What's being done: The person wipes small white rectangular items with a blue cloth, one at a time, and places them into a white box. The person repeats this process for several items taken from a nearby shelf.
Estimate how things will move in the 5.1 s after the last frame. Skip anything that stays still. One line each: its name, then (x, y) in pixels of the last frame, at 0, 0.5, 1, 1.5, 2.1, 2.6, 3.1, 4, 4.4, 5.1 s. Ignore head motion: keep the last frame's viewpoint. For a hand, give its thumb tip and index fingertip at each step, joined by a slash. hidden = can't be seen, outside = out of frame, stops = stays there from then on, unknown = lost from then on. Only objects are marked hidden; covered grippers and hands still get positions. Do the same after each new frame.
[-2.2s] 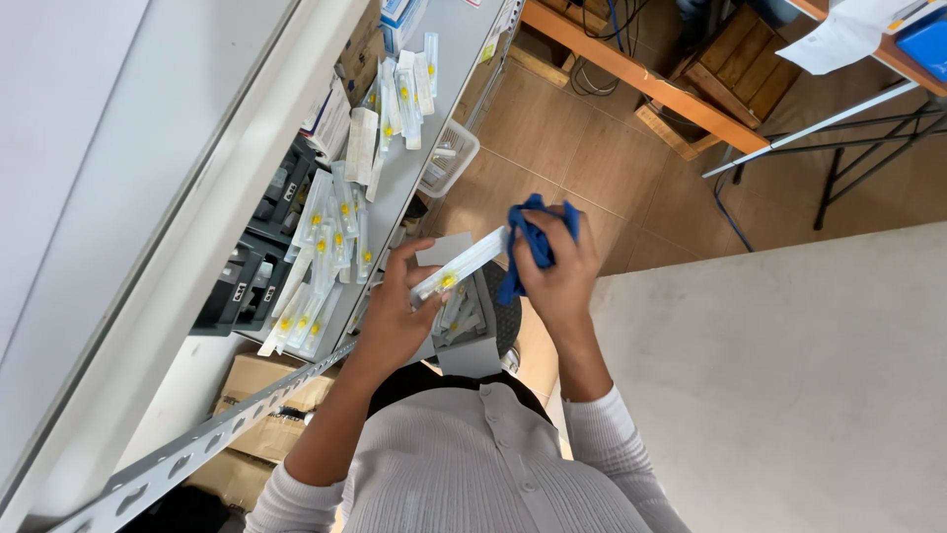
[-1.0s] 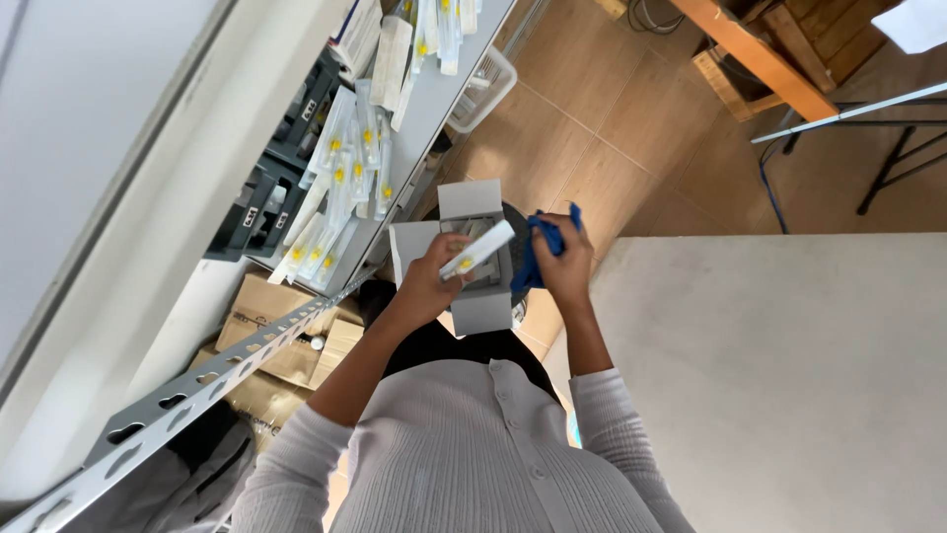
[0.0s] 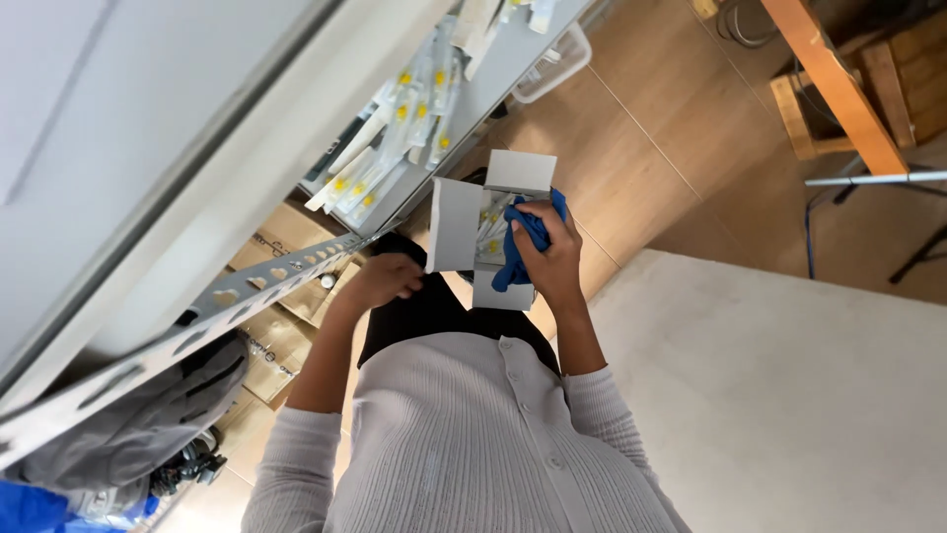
blue cloth: (524, 240) (480, 256) (477, 259) (473, 257) (438, 251) (431, 253) (455, 250) (519, 246) (455, 294) (551, 248)
white needle packet with yellow hub: hidden hidden hidden (368, 203) (372, 205) (370, 207) (419, 205) (517, 190) (498, 179) (512, 171)
left hand: (413, 269)/(416, 275) (328, 251)/(330, 249) (336, 237)/(336, 233) (342, 235)/(335, 225) (338, 227)/(331, 223) (380, 291)/(370, 291) (422, 248)/(414, 220) (497, 223)/(514, 202) (462, 158)/(509, 149) (500, 155)/(512, 113)
right hand: (515, 223)/(522, 209) (470, 242)/(472, 226) (465, 245)/(466, 231) (461, 243)/(462, 228) (412, 234)/(417, 217) (406, 240)/(398, 192) (437, 240)/(442, 197) (500, 221)/(518, 206) (450, 282)/(469, 272) (518, 259)/(528, 231)

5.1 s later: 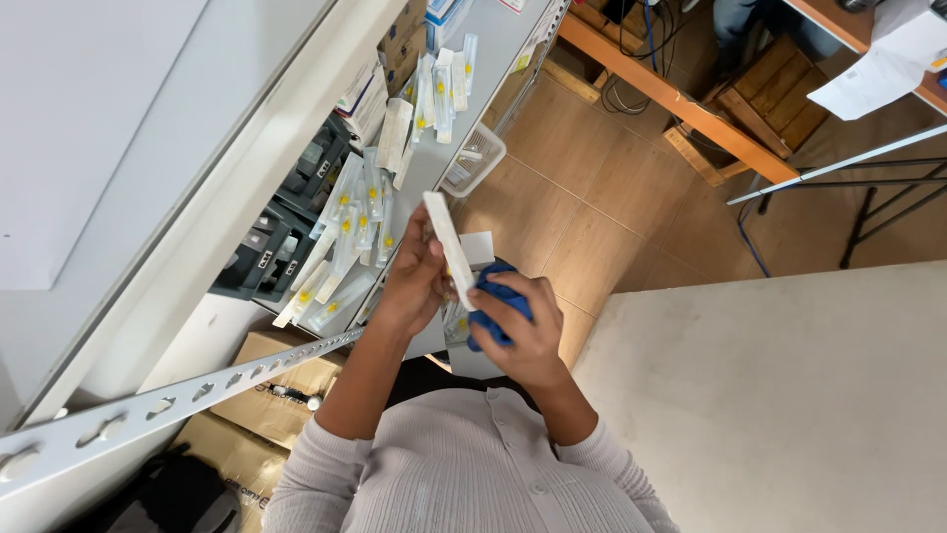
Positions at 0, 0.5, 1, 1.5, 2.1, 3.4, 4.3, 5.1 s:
blue cloth: (496, 303) (571, 266) (494, 271) (501, 272) (488, 266) (466, 309) (545, 273) (470, 293)
white needle packet with yellow hub: (450, 249) (482, 234) (510, 225) (499, 230) (489, 230) (460, 252) (465, 282) hidden
left hand: (432, 240)/(436, 203) (426, 236)/(451, 239) (465, 265)/(446, 222) (467, 274)/(472, 241) (459, 273)/(468, 238) (445, 249)/(468, 228) (467, 295)/(462, 270) (371, 295)/(368, 278)
right hand: (472, 320)/(470, 295) (563, 251)/(585, 227) (477, 264)/(491, 248) (487, 256)/(497, 242) (472, 259)/(493, 231) (447, 314)/(466, 282) (543, 256)/(557, 245) (458, 283)/(465, 266)

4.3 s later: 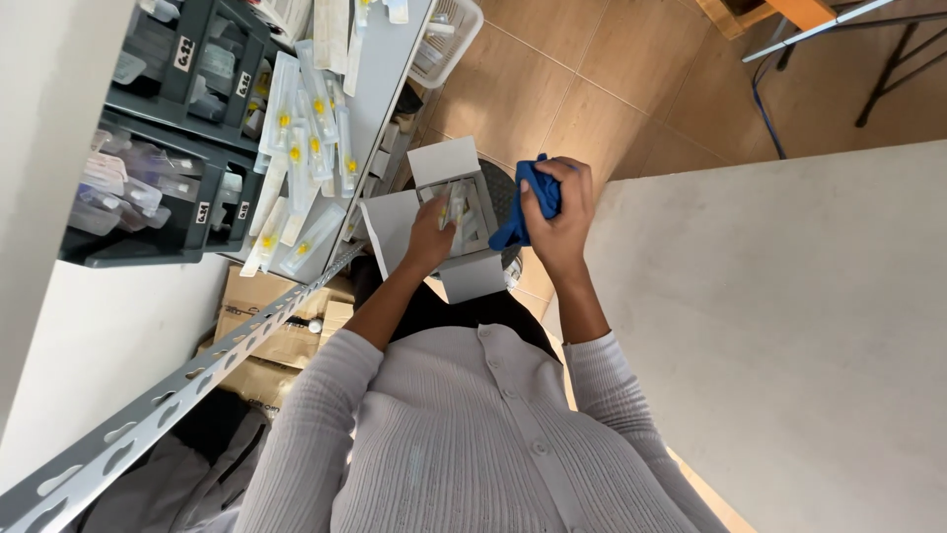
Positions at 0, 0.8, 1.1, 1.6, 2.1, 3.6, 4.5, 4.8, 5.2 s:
blue cloth: (530, 201) (446, 233) (443, 226) (495, 186) (500, 174) (470, 201) (510, 180) (469, 205) (543, 190)
white needle packet with yellow hub: (312, 240) (306, 247) (383, 210) (459, 245) (459, 235) (482, 164) (477, 173) (484, 169) (451, 181)
left hand: (453, 223)/(445, 196) (346, 235)/(340, 217) (387, 205)/(383, 179) (463, 204)/(472, 173) (465, 191)/(482, 165) (438, 187)/(464, 160) (419, 176)/(457, 162) (429, 182)/(455, 170) (403, 187)/(426, 175)
right hand: (526, 181)/(542, 167) (431, 222)/(436, 203) (430, 220)/(436, 197) (478, 172)/(490, 158) (481, 158)/(494, 142) (448, 193)/(463, 179) (505, 162)/(517, 146) (459, 189)/(469, 175) (544, 169)/(550, 159)

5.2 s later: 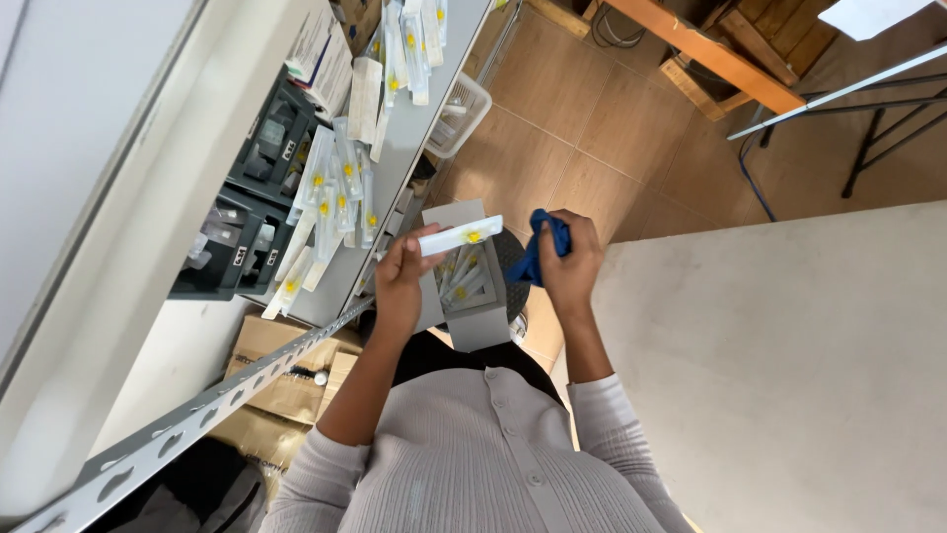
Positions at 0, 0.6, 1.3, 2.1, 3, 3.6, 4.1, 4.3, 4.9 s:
blue cloth: (543, 244) (512, 273) (472, 289) (459, 257) (457, 282) (483, 273) (501, 244) (482, 276) (459, 299)
white needle packet with yellow hub: (320, 266) (320, 266) (320, 266) (440, 203) (472, 222) (467, 261) (461, 254) (461, 246) (467, 226)
left hand: (415, 240)/(436, 229) (421, 251)/(419, 231) (368, 256)/(361, 237) (430, 273)/(420, 221) (432, 279)/(436, 224) (435, 291)/(432, 256) (459, 291)/(464, 249) (438, 252)/(457, 253) (438, 243)/(461, 236)
right hand: (544, 226)/(549, 217) (510, 255)/(516, 243) (462, 276)/(465, 260) (444, 274)/(460, 237) (446, 291)/(443, 273) (468, 260)/(468, 246) (502, 258)/(525, 206) (455, 302)/(501, 251) (438, 305)/(454, 282)

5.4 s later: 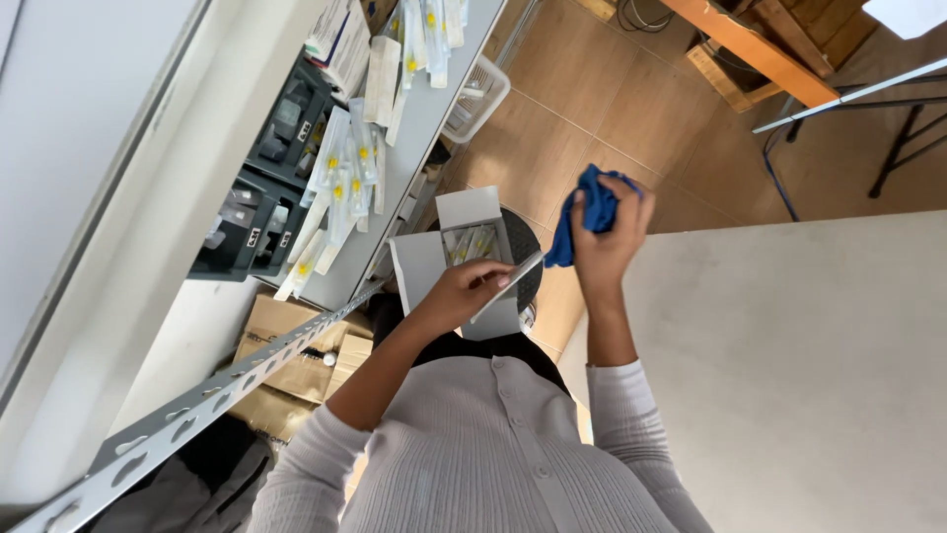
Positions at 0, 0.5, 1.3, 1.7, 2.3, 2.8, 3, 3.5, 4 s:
blue cloth: (584, 212) (530, 247) (428, 287) (408, 314) (396, 324) (402, 316) (407, 316) (397, 324) (367, 306)
white needle packet with yellow hub: (506, 286) (472, 253) hidden hidden hidden hidden hidden hidden hidden
white needle packet with yellow hub: (302, 266) (302, 266) (302, 266) (309, 285) (364, 292) (358, 307) (357, 306) hidden hidden
left hand: (507, 280)/(515, 273) (471, 265)/(463, 253) (307, 330)/(293, 320) (304, 318)/(290, 305) (320, 311)/(309, 300) (321, 319)/(318, 308) (322, 321)/(325, 313) (310, 328)/(308, 313) (290, 336)/(286, 329)
right hand: (581, 193)/(603, 180) (522, 236)/(541, 219) (414, 288)/(414, 263) (394, 317)/(388, 295) (382, 328)/(377, 306) (388, 310)/(384, 289) (392, 309)/(387, 292) (377, 320)/(354, 290) (358, 304)/(349, 268)

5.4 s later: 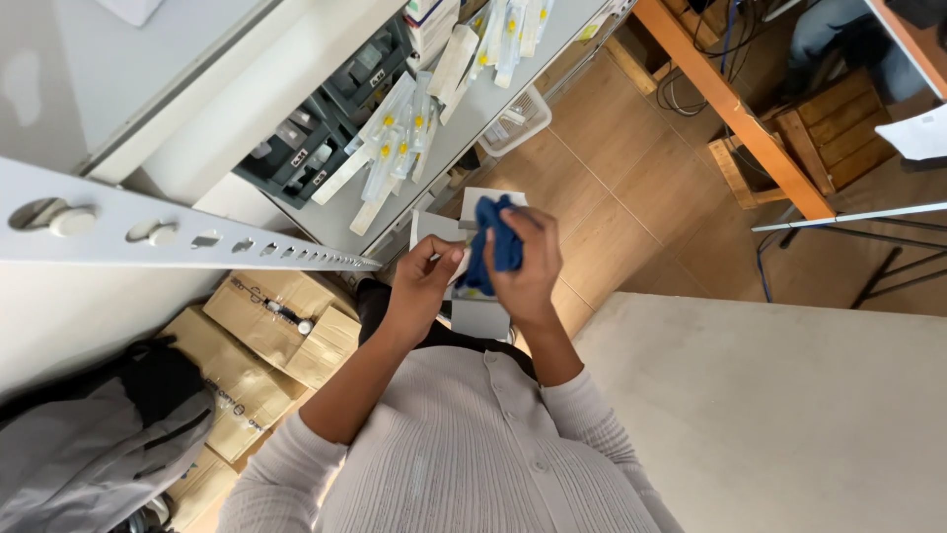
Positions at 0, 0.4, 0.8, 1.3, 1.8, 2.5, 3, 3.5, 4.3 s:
blue cloth: (494, 241) (531, 232) (512, 240) (520, 241) (518, 257) (637, 337) (615, 340) (511, 396) (461, 364)
white needle packet with yellow hub: (465, 261) (497, 223) (470, 228) (484, 234) (521, 253) (524, 242) (490, 275) stops
left hand: (456, 249)/(458, 261) (461, 238)/(465, 235) (446, 215)/(483, 240) (477, 215)/(499, 232) (487, 246)/(492, 265) (507, 244)/(512, 239) (474, 310)/(478, 294) (397, 368)/(402, 360) (446, 340)/(431, 334)
right hand: (490, 229)/(506, 211) (547, 222)/(566, 195) (496, 255)/(521, 216) (510, 254)/(529, 225) (500, 265)/(519, 238) (646, 335)/(663, 323) (620, 335)/(626, 317) (511, 394)/(511, 375) (457, 358)/(460, 352)

